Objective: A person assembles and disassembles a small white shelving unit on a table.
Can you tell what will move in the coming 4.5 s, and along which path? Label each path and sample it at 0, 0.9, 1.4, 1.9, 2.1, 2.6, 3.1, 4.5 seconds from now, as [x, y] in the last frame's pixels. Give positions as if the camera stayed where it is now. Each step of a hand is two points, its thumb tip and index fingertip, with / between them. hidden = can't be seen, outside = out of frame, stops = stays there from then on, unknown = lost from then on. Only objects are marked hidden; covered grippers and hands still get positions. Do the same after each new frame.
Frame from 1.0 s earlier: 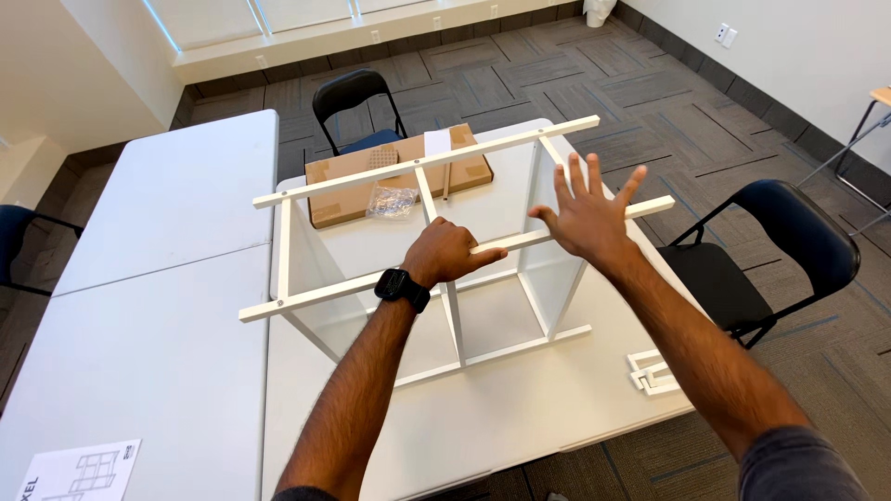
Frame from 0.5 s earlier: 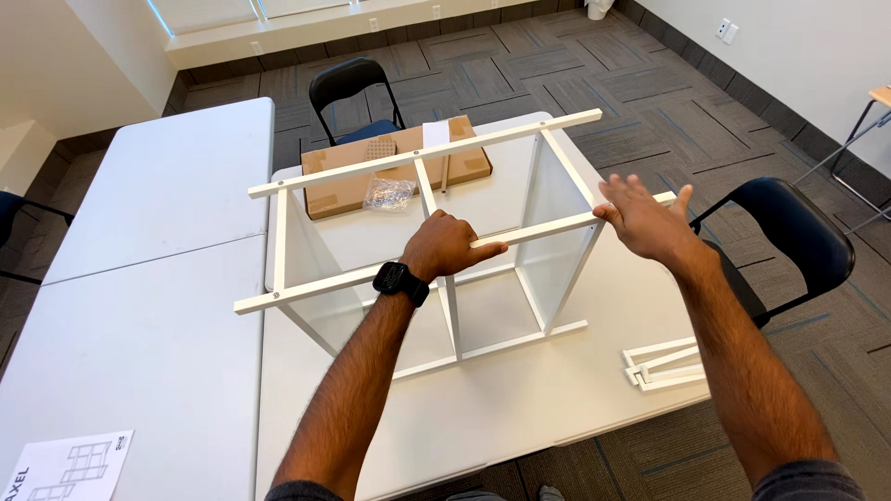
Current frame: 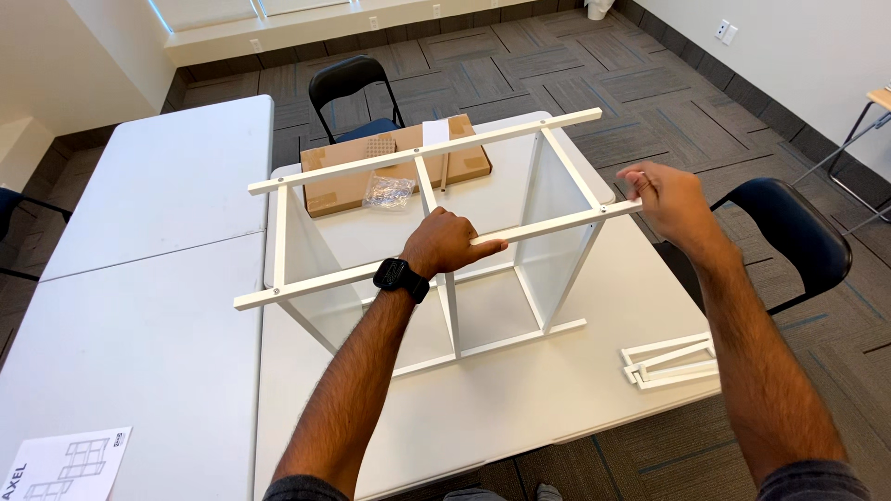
small metal Allen key: [649, 184] [620, 197] [605, 204] hidden hidden hidden hidden [629, 194]
right hand: [626, 176]/[620, 178] [608, 208]/[613, 209] [610, 206]/[611, 201] [598, 204]/[618, 207] [602, 210]/[617, 210] [598, 207]/[616, 210] [606, 212]/[612, 207] [628, 193]/[626, 191]

